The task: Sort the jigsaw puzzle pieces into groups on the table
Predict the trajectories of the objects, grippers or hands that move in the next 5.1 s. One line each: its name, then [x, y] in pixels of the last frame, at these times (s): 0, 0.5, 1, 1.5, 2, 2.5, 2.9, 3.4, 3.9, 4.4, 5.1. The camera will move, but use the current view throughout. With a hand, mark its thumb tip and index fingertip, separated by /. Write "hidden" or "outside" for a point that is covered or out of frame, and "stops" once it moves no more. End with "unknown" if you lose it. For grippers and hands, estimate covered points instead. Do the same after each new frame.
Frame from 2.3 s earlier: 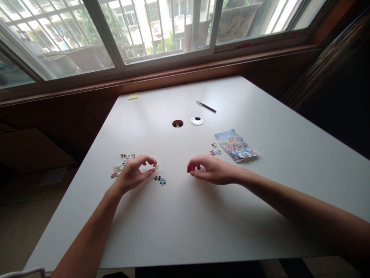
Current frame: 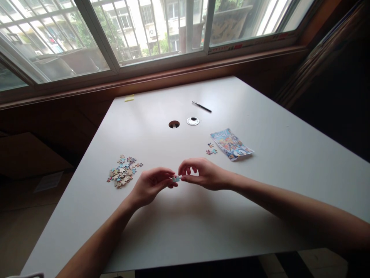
pale turquoise puzzle piece: [176, 178] [177, 182] [178, 184] [178, 184] [178, 182] [205, 142] [206, 148] stops
left hand: [172, 182]/[174, 175] [173, 182]/[171, 177] [175, 185]/[176, 183] [177, 190]/[176, 183] [175, 188]/[174, 179] [172, 183]/[171, 177] unknown
right hand: [182, 179]/[180, 178] [183, 188]/[176, 179] [181, 191]/[182, 182] [180, 191]/[183, 182] [182, 184]/[181, 179] [209, 145]/[208, 141] [208, 150]/[210, 146] [215, 145]/[211, 142] [212, 145]/[208, 144] [211, 150]/[207, 150] [211, 150]/[208, 149]

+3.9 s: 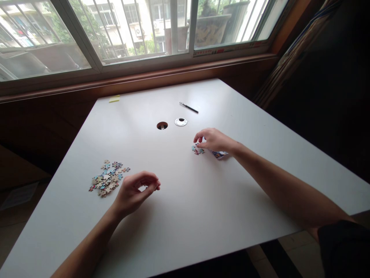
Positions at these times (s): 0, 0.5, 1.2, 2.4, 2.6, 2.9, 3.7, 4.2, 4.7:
light blue puzzle piece: hidden hidden hidden hidden hidden [113, 156] [162, 184] [164, 185] [165, 186]
right hand: [199, 145]/[195, 144] [198, 150]/[194, 150] [197, 150]/[195, 150] [194, 150]/[194, 148] [194, 150]/[195, 148] [190, 153]/[191, 153] [170, 184]/[169, 182] [169, 184]/[168, 185] [170, 185]/[168, 186]

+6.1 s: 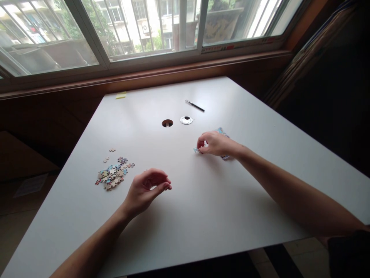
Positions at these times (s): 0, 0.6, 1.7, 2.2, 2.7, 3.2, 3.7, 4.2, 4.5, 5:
pink and gray puzzle piece: [106, 160] [106, 160] [121, 154] [168, 179] [170, 181] [183, 155] [206, 157] stops
left hand: [169, 185]/[167, 179] [150, 170]/[149, 169] [121, 156]/[121, 153] [165, 186]/[159, 182] [167, 190]/[161, 184] [161, 180]/[159, 181] [160, 179]/[160, 183] [144, 167]/[147, 168] [109, 156]/[113, 151] [110, 158]/[111, 157]
right hand: [201, 150]/[200, 151] [198, 152]/[198, 151] [200, 150]/[200, 150] [175, 181]/[174, 181] [176, 180]/[174, 181] [190, 155]/[189, 156] [213, 155]/[212, 155] stops

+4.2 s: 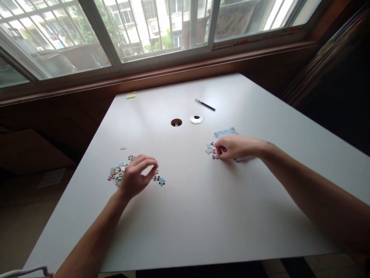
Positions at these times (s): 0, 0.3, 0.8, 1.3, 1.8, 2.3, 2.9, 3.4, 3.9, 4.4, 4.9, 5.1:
pink multicolored puzzle piece: [123, 148] [124, 148] [123, 155] [145, 159] [155, 165] [154, 165] [154, 165] [154, 165] [154, 165] [154, 165] [158, 173] [159, 174]
reddish brown puzzle piece: [141, 163] [141, 163] [141, 163] [141, 163] [141, 163] [141, 163] [141, 163] [145, 162] [147, 170] [149, 176] stops
left hand: [154, 166]/[157, 167] [120, 154]/[124, 149] [121, 156]/[122, 155] [140, 158]/[143, 158] [151, 165]/[155, 165] [140, 159]/[142, 158] [140, 163]/[140, 163] [146, 162]/[145, 159] [149, 167]/[147, 169] [148, 166]/[153, 166] [161, 183]/[163, 174] [160, 184]/[164, 177]

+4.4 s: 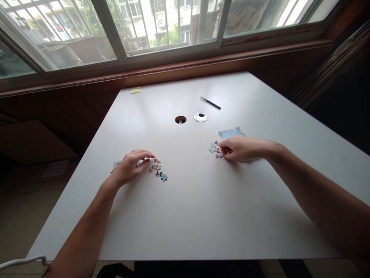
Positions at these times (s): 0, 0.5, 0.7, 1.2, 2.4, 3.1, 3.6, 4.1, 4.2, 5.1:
pink multicolored puzzle piece: [157, 161] [160, 168] stops
dark blue-gray puzzle piece: hidden hidden hidden hidden hidden [174, 171] [182, 179] [185, 171] [188, 165] [205, 147]
left hand: [151, 161]/[156, 161] [164, 178]/[166, 170] [162, 180]/[167, 173] [133, 148]/[133, 148] [135, 154]/[136, 154] [173, 174]/[177, 173] [180, 184]/[175, 172] [174, 174]/[171, 167] [170, 169]/[167, 164] [131, 151]/[131, 151]
right hand: [228, 158]/[230, 157] [226, 158]/[229, 158] [226, 158]/[229, 157] [226, 158]/[229, 158] [226, 158]/[229, 158] [187, 179]/[185, 175] [187, 182]/[184, 177] [189, 174]/[188, 171] [193, 167]/[192, 164] [207, 148]/[208, 144]

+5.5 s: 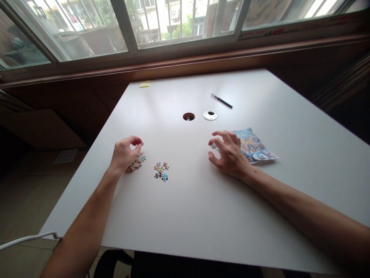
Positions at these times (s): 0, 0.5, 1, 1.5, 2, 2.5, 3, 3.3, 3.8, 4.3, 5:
dark multicolored puzzle piece: [141, 144] [189, 174] [182, 168] [163, 159] stops
navy blue puzzle piece: hidden hidden hidden hidden hidden [139, 150] [177, 163] [178, 165] [159, 153] [160, 159] [160, 159]
left hand: [144, 145]/[145, 144] [189, 179]/[193, 171] [179, 168]/[181, 164] [162, 156]/[163, 159] [137, 143]/[138, 145] [144, 150]/[143, 151] [176, 166]/[169, 160] [176, 168]/[169, 160] [157, 154]/[160, 156] [137, 149]/[141, 150] [141, 157]/[141, 156]
right hand: [211, 151]/[210, 146] [194, 179]/[194, 177] [195, 177]/[195, 173] [198, 175]/[194, 174] stops

